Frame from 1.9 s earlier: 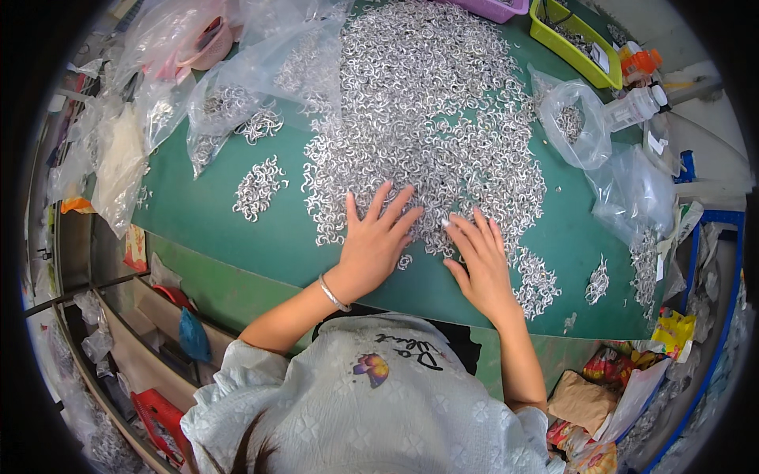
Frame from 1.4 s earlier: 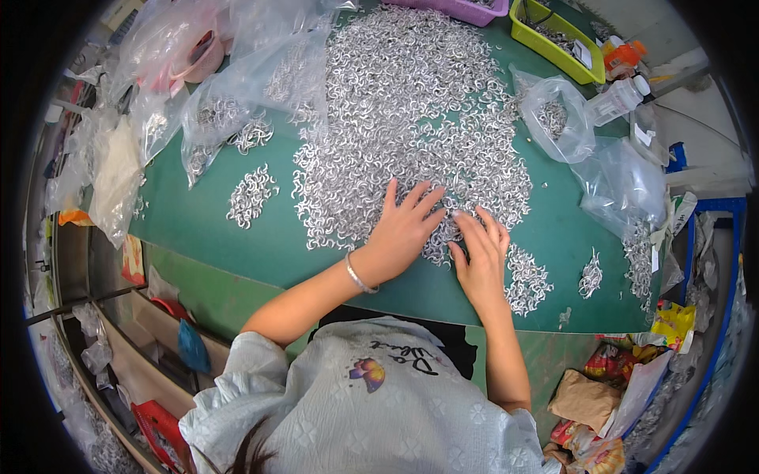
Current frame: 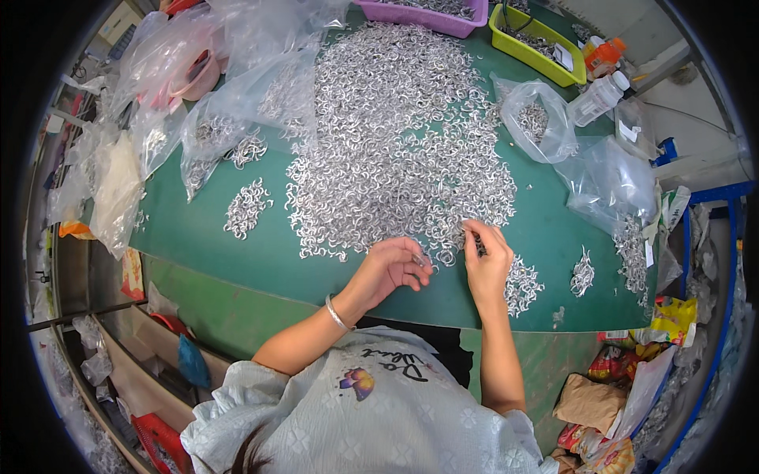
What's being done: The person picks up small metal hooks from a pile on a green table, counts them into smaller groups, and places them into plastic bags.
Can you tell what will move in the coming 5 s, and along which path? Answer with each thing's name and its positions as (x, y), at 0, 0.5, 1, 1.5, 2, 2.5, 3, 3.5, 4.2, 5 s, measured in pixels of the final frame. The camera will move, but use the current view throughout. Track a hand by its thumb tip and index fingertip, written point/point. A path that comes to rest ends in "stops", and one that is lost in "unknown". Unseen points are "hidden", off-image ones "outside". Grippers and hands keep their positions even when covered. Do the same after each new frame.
small bunch of silver metal hooks: (420, 261) hidden hidden hidden (437, 248) (429, 233) (438, 249) (421, 232) (321, 262) (302, 200)
left hand: (413, 248)/(418, 255) (411, 215)/(418, 206) (413, 204)/(423, 196) (433, 253)/(438, 245) (433, 245)/(434, 239) (420, 232)/(434, 221) (442, 255)/(436, 245) (423, 232)/(430, 224) (319, 246)/(331, 236) (280, 188)/(289, 177)
right hand: (470, 232)/(470, 222) (451, 262)/(449, 253) (459, 254)/(461, 239) (471, 261)/(469, 249) (442, 262)/(449, 252) (456, 255)/(461, 245) (473, 253)/(475, 245) (467, 256)/(468, 248) (449, 283)/(445, 277) (432, 283)/(427, 278)

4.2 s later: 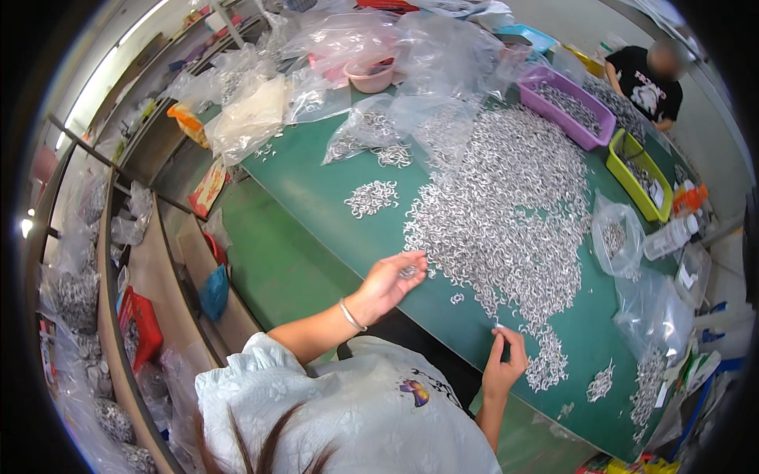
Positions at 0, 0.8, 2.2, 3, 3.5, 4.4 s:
small bunch of silver metal hooks: (408, 271) (422, 216) hidden hidden hidden hidden
left hand: (415, 257)/(426, 256) (409, 198)/(420, 193) (460, 253)/(479, 242) (465, 275)/(468, 271) (376, 118)/(379, 118) (441, 292)/(462, 278)
right hand: (499, 336)/(499, 329) (484, 333)/(482, 326) (488, 323)/(504, 300) (481, 295)/(495, 276) (477, 295)/(480, 284) (476, 313)/(496, 285)

